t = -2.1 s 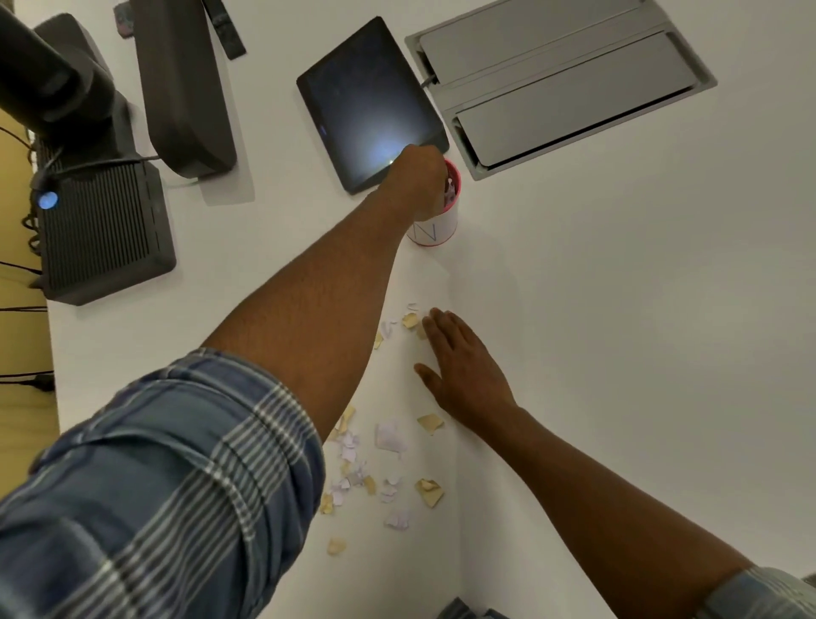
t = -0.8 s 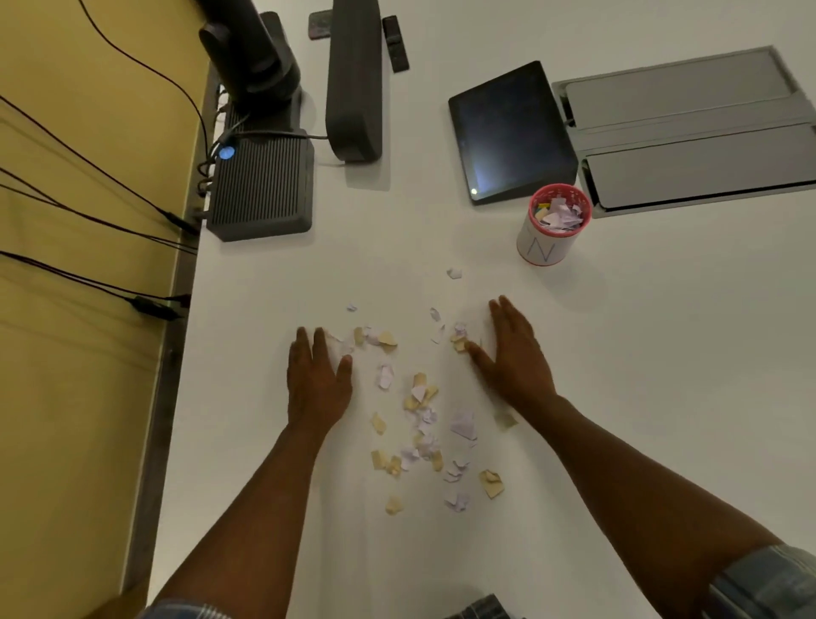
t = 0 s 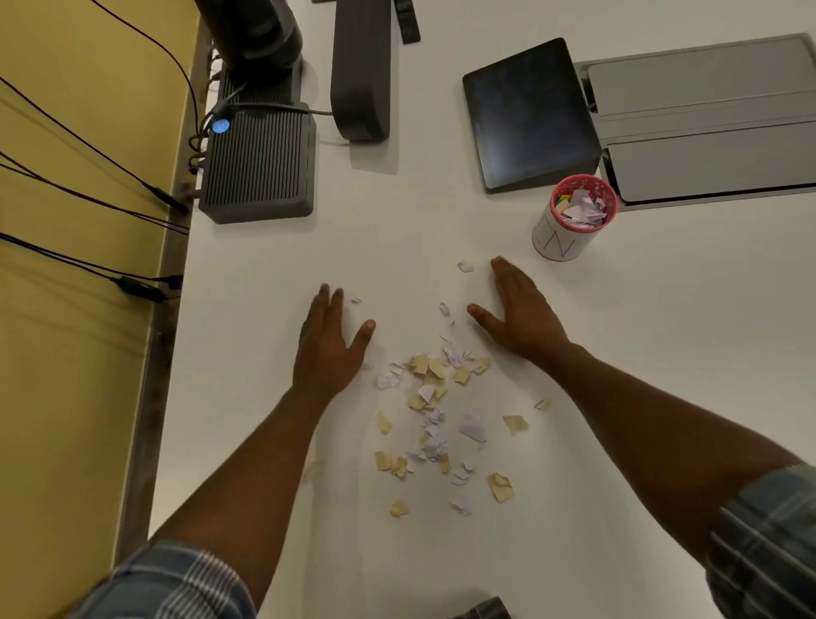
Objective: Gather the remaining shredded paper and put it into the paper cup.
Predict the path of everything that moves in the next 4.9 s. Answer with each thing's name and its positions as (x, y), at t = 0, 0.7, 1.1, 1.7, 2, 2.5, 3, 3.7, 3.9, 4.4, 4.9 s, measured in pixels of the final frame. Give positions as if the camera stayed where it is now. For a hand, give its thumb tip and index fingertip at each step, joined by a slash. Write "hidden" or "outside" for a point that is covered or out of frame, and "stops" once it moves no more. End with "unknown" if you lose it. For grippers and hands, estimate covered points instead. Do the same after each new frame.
shredded paper scraps: (436, 415) (434, 432) (436, 427) (429, 432) (432, 448) (423, 442) (439, 421) (431, 421) (432, 423) (433, 432) (436, 434)
left hand: (366, 322)/(339, 291) (433, 433)/(430, 384) (309, 444)/(273, 408) (430, 497)/(395, 435) (371, 569)/(315, 496) (435, 509)/(384, 430) (437, 458)/(402, 394) (413, 459)/(416, 462) (407, 461)/(411, 461) (397, 425)/(394, 422) (412, 405)/(410, 404)
right hand: (472, 306)/(497, 259) (460, 403)/(448, 371) (531, 410)/(559, 363) (451, 488)/(463, 420) (506, 546)/(533, 450) (434, 500)/(445, 423) (453, 443)/(473, 388) (470, 463)/(454, 443) (478, 459)/(472, 458) (501, 394)/(508, 395) (588, 190)/(597, 192)

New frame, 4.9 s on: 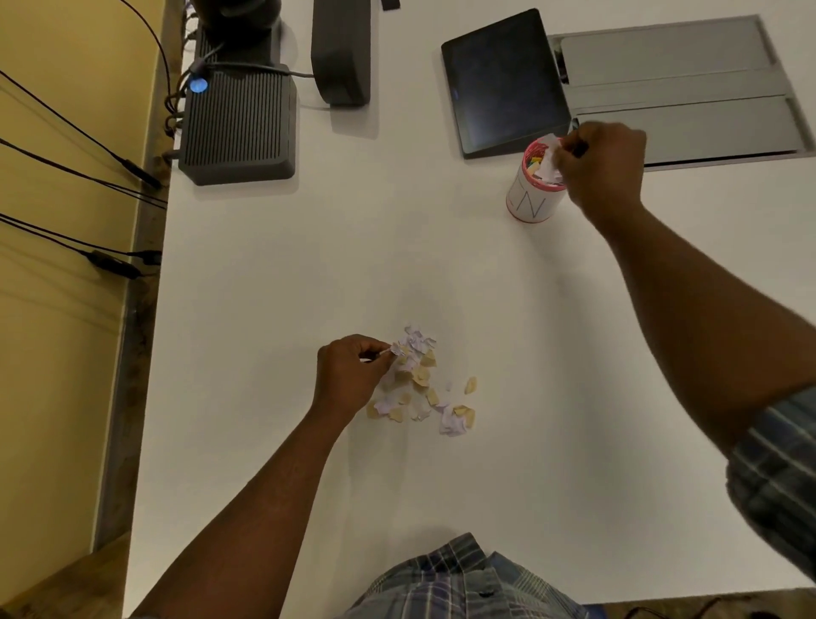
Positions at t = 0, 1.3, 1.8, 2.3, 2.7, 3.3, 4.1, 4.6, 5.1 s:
shredded paper scraps: (416, 378) (417, 375) (420, 379) (416, 380) (416, 380) (414, 382) (408, 360) (419, 366) (417, 367)
left hand: (393, 351)/(391, 350) (515, 203)/(503, 204) (564, 166)/(548, 140) (564, 170)/(560, 158) (488, 230)/(495, 198) (380, 432)/(351, 381) (391, 385)/(397, 392) (377, 378)/(380, 366) (381, 343)/(381, 334)
right hand: (555, 146)/(563, 150) (499, 301)/(529, 266) (490, 334)/(509, 302) (492, 336)/(510, 302) (494, 337)/(508, 303) (447, 440)/(486, 381) (422, 393)/(415, 381) (459, 376)/(457, 383) (507, 241)/(505, 236)

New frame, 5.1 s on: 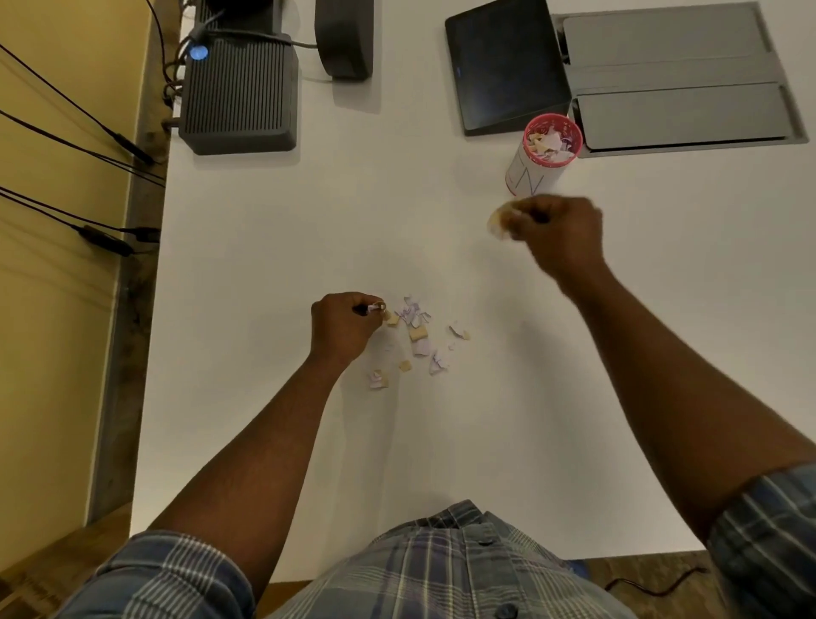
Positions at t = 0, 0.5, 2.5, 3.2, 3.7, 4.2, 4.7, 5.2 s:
shredded paper scraps: (416, 336) (416, 334) hidden (418, 335) (413, 337) (403, 320) (432, 332) (542, 187)
right hand: (507, 212)/(505, 206) (549, 127)/(564, 125) unknown

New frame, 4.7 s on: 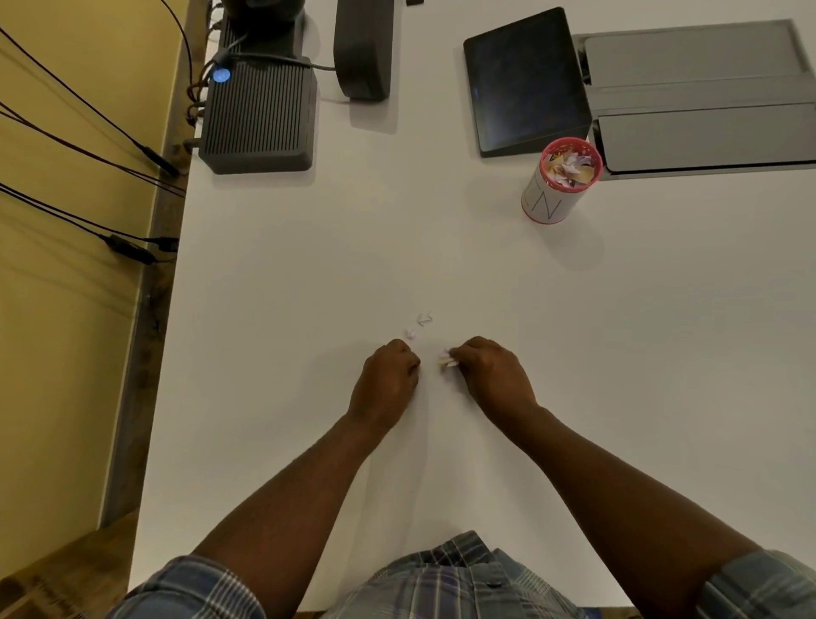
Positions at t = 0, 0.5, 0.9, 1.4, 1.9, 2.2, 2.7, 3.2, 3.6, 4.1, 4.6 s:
shredded paper scraps: (442, 359) (560, 215) (563, 163) (575, 162) (580, 177) (570, 167) stops
left hand: (411, 363)/(416, 367) (477, 264)/(476, 257) (529, 199)/(530, 192) (572, 135)/(572, 138) (562, 190)/(590, 162) (517, 189)/(537, 168) (411, 319)/(423, 303) (407, 381)/(419, 362) (385, 374)/(391, 365) (364, 345)/(359, 334) (428, 288)/(426, 279)
right hand: (457, 362)/(447, 349) (564, 218)/(560, 219) (562, 168)/(583, 149) (582, 167)/(592, 146) (448, 334)/(454, 298) (415, 367)/(407, 323) (455, 393)/(451, 398) (477, 419)/(465, 383) (486, 400)/(476, 403) (522, 343)/(525, 338) (565, 272)/(564, 266)

